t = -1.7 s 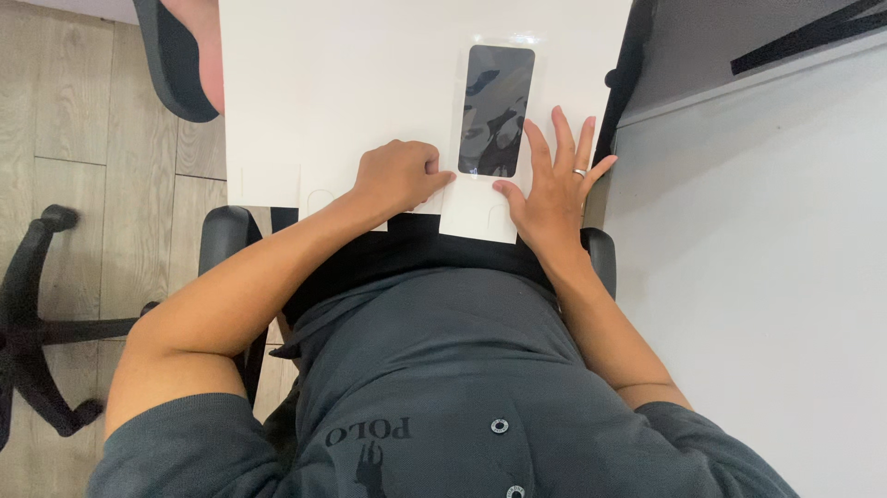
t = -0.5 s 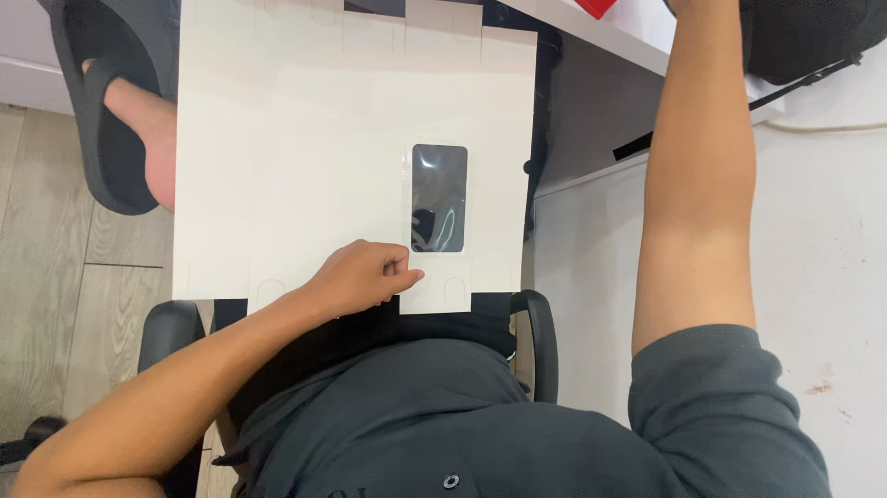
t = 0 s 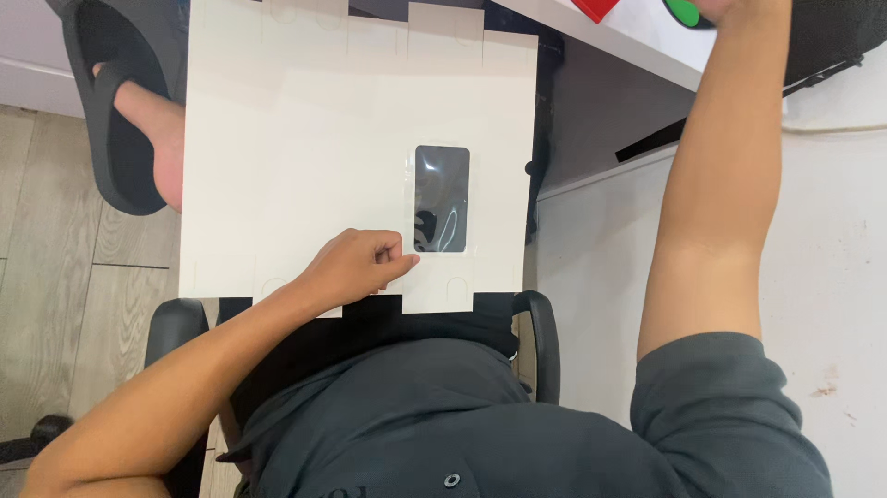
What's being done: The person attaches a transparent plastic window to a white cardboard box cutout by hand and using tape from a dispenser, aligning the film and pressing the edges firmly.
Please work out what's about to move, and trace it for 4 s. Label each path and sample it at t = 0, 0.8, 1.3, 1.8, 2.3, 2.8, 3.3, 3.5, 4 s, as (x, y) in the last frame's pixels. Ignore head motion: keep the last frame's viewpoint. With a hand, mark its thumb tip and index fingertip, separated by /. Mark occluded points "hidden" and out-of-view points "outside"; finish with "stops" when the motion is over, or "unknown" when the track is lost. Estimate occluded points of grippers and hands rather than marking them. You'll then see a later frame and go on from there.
strip of clear tape: hidden hidden hidden (609, 81) (428, 244) (431, 244) (437, 237) (444, 224) (443, 248)
left hand: (407, 262)/(393, 278) (406, 244)/(372, 262) (404, 241)/(370, 261) (406, 235)/(370, 256) (427, 256)/(431, 237) (406, 250)/(405, 248) (397, 237)/(401, 239) (389, 229)/(395, 226) (423, 256)/(427, 253)

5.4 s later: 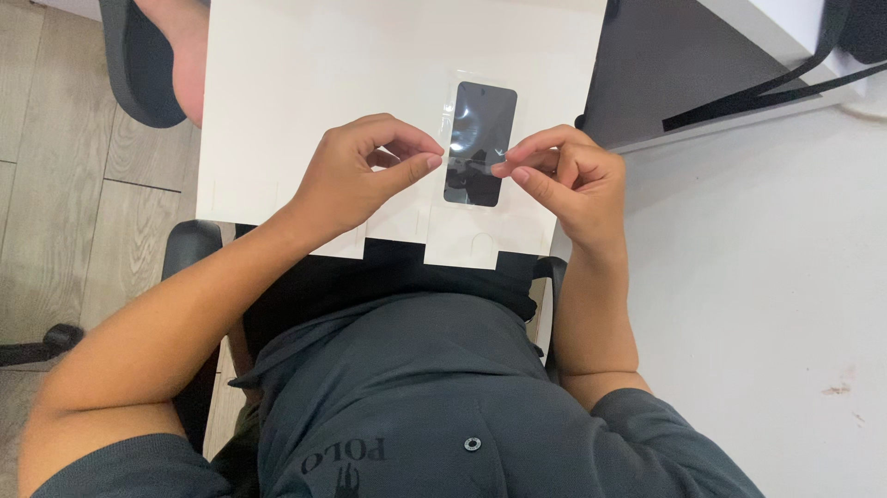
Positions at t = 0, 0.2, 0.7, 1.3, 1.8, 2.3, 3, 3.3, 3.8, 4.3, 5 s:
strip of clear tape: (468, 165) (467, 171) (471, 174) (473, 174) (476, 177) (472, 177) (476, 169) (469, 178) (468, 187) (465, 190) (456, 213)
left hand: (435, 159)/(438, 149) (439, 173)/(441, 156) (436, 171)/(434, 163) (441, 169)/(445, 152) (442, 181)/(455, 161) (446, 184)/(455, 156) (444, 162)/(460, 148) (445, 165)/(459, 159) (448, 185)/(453, 196) (447, 193)/(448, 198) (439, 195)/(450, 201)
right hand: (513, 174)/(556, 208) (507, 180)/(551, 213) (517, 178)/(560, 208) (536, 168)/(584, 191) (542, 174)/(591, 194) (520, 197)/(568, 220) (506, 170)/(576, 186) (490, 172)/(562, 194) (484, 182)/(550, 206) (480, 187)/(547, 208) (481, 222)/(481, 254)

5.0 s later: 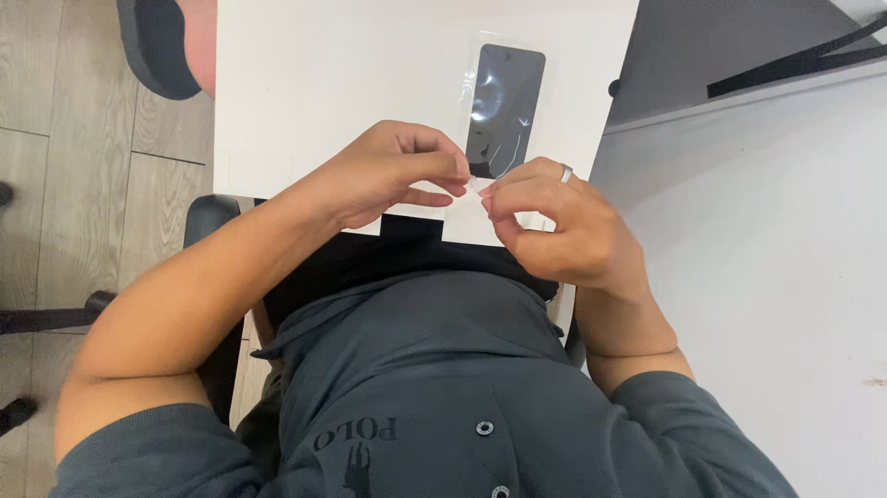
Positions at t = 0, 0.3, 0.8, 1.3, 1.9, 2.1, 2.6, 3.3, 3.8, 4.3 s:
strip of clear tape: (475, 190) (474, 183) (467, 165) (486, 164) (487, 157) (483, 158) (483, 147) (483, 138) (515, 106) (511, 106)
left hand: (458, 170)/(469, 176) (455, 157)/(462, 165) (433, 141)/(429, 151) (477, 169)/(480, 157) (451, 154)/(452, 152) (443, 161)/(445, 163) (425, 150)/(428, 145) (421, 131)/(432, 116) (462, 69)/(453, 66) (460, 63)/(452, 68)
right hand: (502, 199)/(502, 233) (510, 205)/(504, 235) (492, 183)/(551, 221) (497, 165)/(548, 201) (532, 162)/(579, 195) (540, 163)/(574, 198) (532, 148)/(543, 161) (535, 137)/(532, 133) (557, 135)/(567, 145) (557, 140)/(560, 147)

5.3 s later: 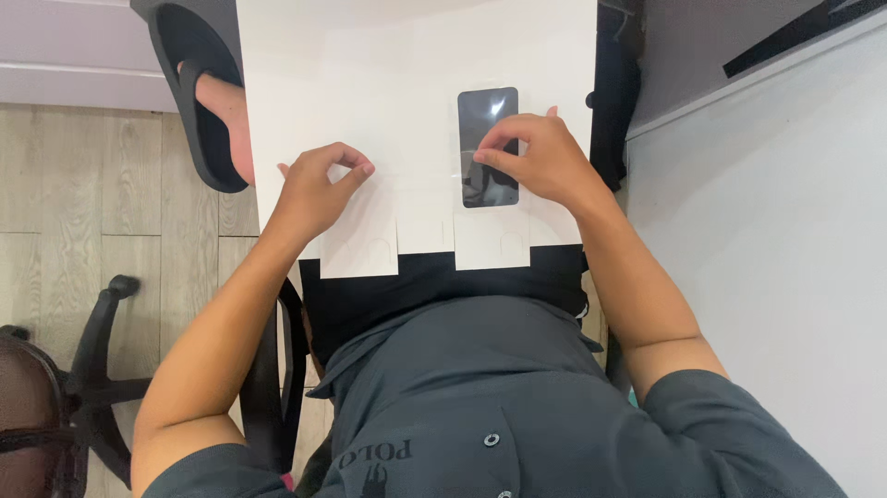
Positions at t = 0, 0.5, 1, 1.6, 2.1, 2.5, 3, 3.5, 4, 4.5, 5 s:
strip of clear tape: (424, 162) (428, 131) (418, 130) (423, 157) (435, 129) (415, 150) (410, 156) (421, 154) (408, 211) (419, 153) (422, 182)
white cardboard box cutout with plastic window: (417, 105) (418, 84) (403, 74) (396, 72) (393, 69) (374, 71) (370, 72) (370, 74) (361, 92) stops
left hand: (369, 167)/(369, 165) (375, 130)/(370, 131) (366, 100)/(364, 108) (367, 146)/(368, 155) (383, 118)/(378, 126) (376, 112)/(374, 120) (352, 138)/(352, 146) (361, 154)/(358, 162) (348, 204)/(351, 201) (361, 191)/(360, 163) (363, 204)/(365, 199)
right hand: (474, 155)/(478, 153) (480, 131)/(482, 129) (469, 153)/(474, 161) (476, 166)/(482, 175) (491, 138)/(498, 145) (458, 188)/(465, 187) (471, 171)/(476, 179) (478, 152)/(486, 155) (470, 223)/(469, 220) (478, 143)/(479, 141) (472, 170)/(473, 165)

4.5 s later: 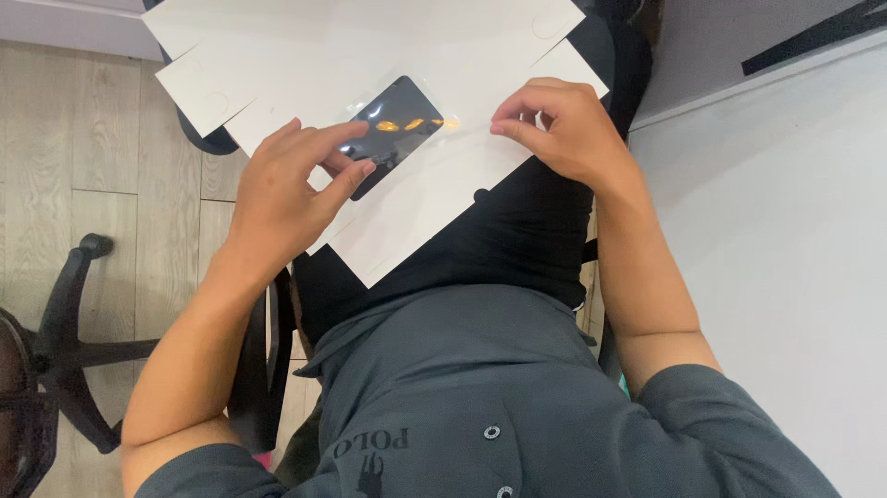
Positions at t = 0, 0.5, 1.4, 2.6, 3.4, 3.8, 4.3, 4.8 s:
strip of clear tape: (432, 127) (431, 159) (427, 185) (432, 172) (442, 194) (452, 231) (444, 214) (437, 178)
white cardboard box cutout with plastic window: (369, 53) (367, 53) (348, 60) (337, 62) (341, 69) (359, 80) stops
left hand: (368, 164)/(368, 134) (368, 179)/(370, 173) (364, 208)/(368, 199) (370, 191)/(369, 188) (385, 215)/(385, 211) (395, 236)/(395, 234) (373, 219)/(372, 206) (369, 202)/(364, 203)
right hand: (495, 122)/(496, 120) (483, 150)/(484, 145) (481, 166)/(480, 160) (489, 158)/(491, 149) (493, 172)/(501, 167) (511, 221)/(517, 215) (507, 211)/(507, 197) (498, 155)/(506, 150)

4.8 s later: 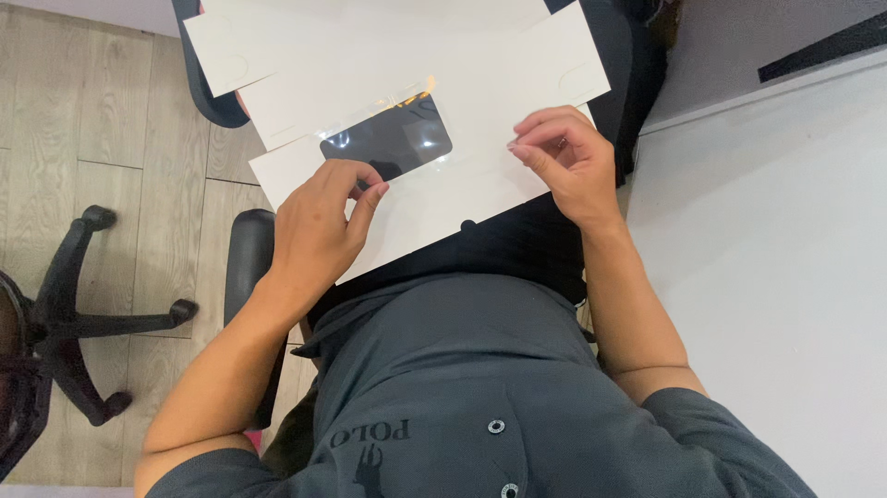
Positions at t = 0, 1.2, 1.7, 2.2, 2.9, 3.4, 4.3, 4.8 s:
strip of clear tape: (449, 165) (452, 164) (418, 177) (408, 180) (406, 176) (407, 177) (418, 188) (410, 187)
white cardboard box cutout with plastic window: (381, 54) (381, 54) (377, 93) (382, 106) (379, 71) (381, 69) (395, 118) (406, 141)
left hand: (379, 184)/(375, 185) (386, 186)/(384, 174) (355, 206)/(358, 211) (348, 209)/(327, 197) (333, 195)/(338, 195) (342, 210)/(316, 195) (366, 222)/(345, 211) (354, 216)/(340, 204)
right hand: (512, 145)/(520, 141) (516, 143)/(524, 143) (478, 153)/(488, 145) (470, 152)/(477, 139) (472, 153)/(475, 154) (468, 147)/(494, 114) (473, 156)/(488, 120) (466, 156)/(485, 121)

